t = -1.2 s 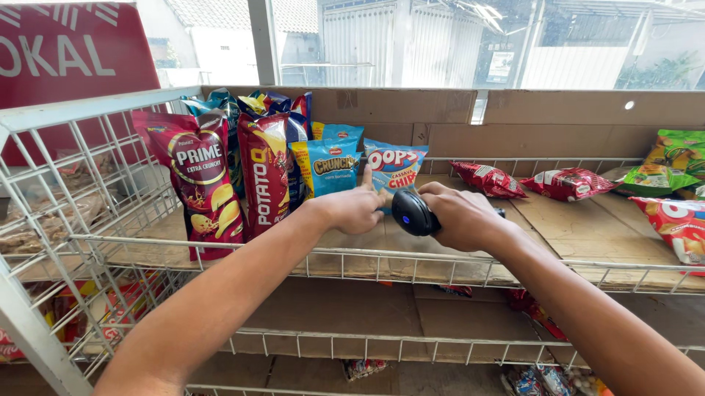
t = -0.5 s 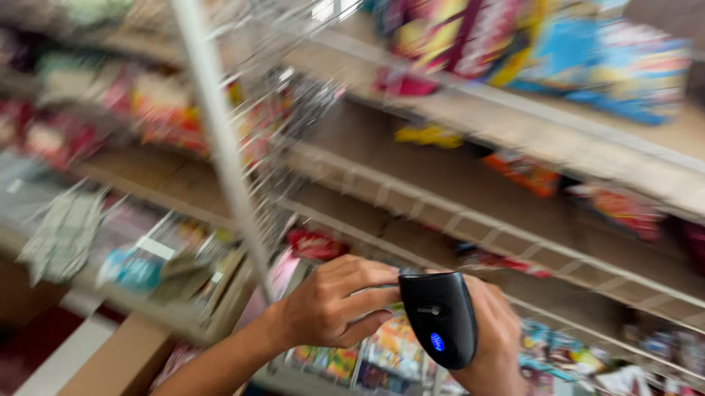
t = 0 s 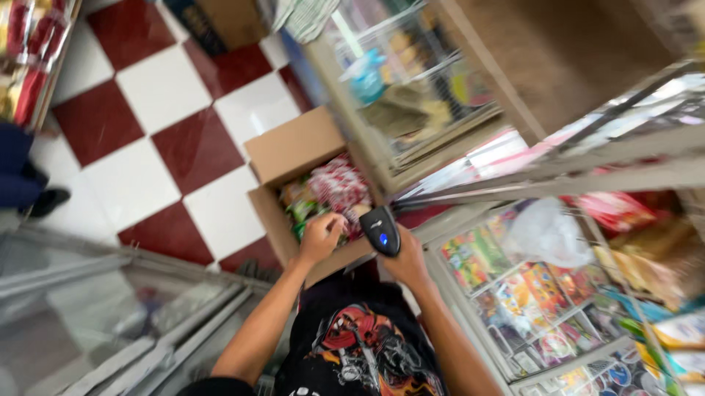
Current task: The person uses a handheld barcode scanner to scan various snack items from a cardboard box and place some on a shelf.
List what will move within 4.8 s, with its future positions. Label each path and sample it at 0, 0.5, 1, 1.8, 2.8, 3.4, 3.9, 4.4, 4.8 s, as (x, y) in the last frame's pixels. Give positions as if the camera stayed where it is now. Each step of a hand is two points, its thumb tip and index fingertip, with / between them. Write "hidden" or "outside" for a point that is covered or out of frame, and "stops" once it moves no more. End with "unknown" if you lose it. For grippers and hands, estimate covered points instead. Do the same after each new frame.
black handheld barcode scanner: (380, 231) (358, 233) (358, 223) (348, 210) (364, 217) (355, 210) (367, 204) (380, 210) (404, 218)
green and clear Aoka bread pack: hidden (320, 224) (320, 224) (320, 224) (320, 224) (324, 223) (324, 217) (344, 216) (363, 227)
left hand: (342, 222)/(343, 221) (330, 228)/(330, 221) (341, 192)/(341, 170) (343, 191)/(339, 178) (325, 242)/(321, 226) (312, 222)/(309, 205) (319, 218)/(315, 210) (332, 215)/(329, 203) (349, 227)/(345, 210)
right hand: (378, 248)/(381, 228) (352, 238)/(358, 225) (344, 226)/(353, 213) (335, 215)/(343, 210) (349, 222)/(358, 225) (340, 216)/(349, 219) (350, 209)/(357, 211) (358, 218)/(368, 207) (379, 231)/(391, 213)

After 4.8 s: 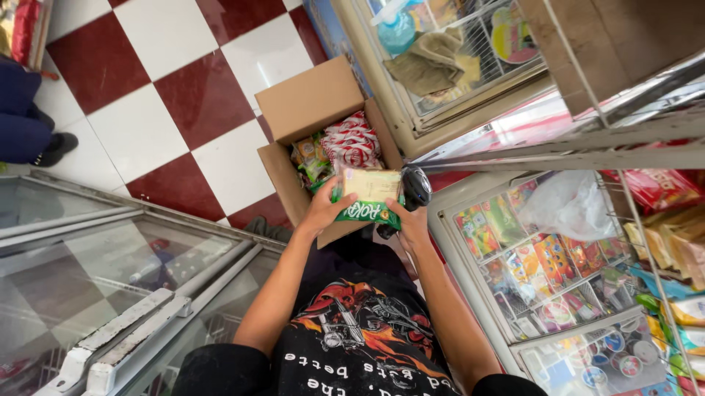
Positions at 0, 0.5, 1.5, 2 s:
black handheld barcode scanner: (414, 187) (423, 175) (407, 215) (413, 219)
green and clear Aoka bread pack: (369, 195) (370, 190) (352, 186) (375, 158)
left hand: (356, 195)/(351, 176) (357, 194)/(351, 176) (315, 180)/(340, 156) (348, 184)/(368, 151)
right hand: (388, 200)/(400, 180) (392, 194)/(407, 181) (368, 206)/(391, 208) (391, 214)/(394, 212)

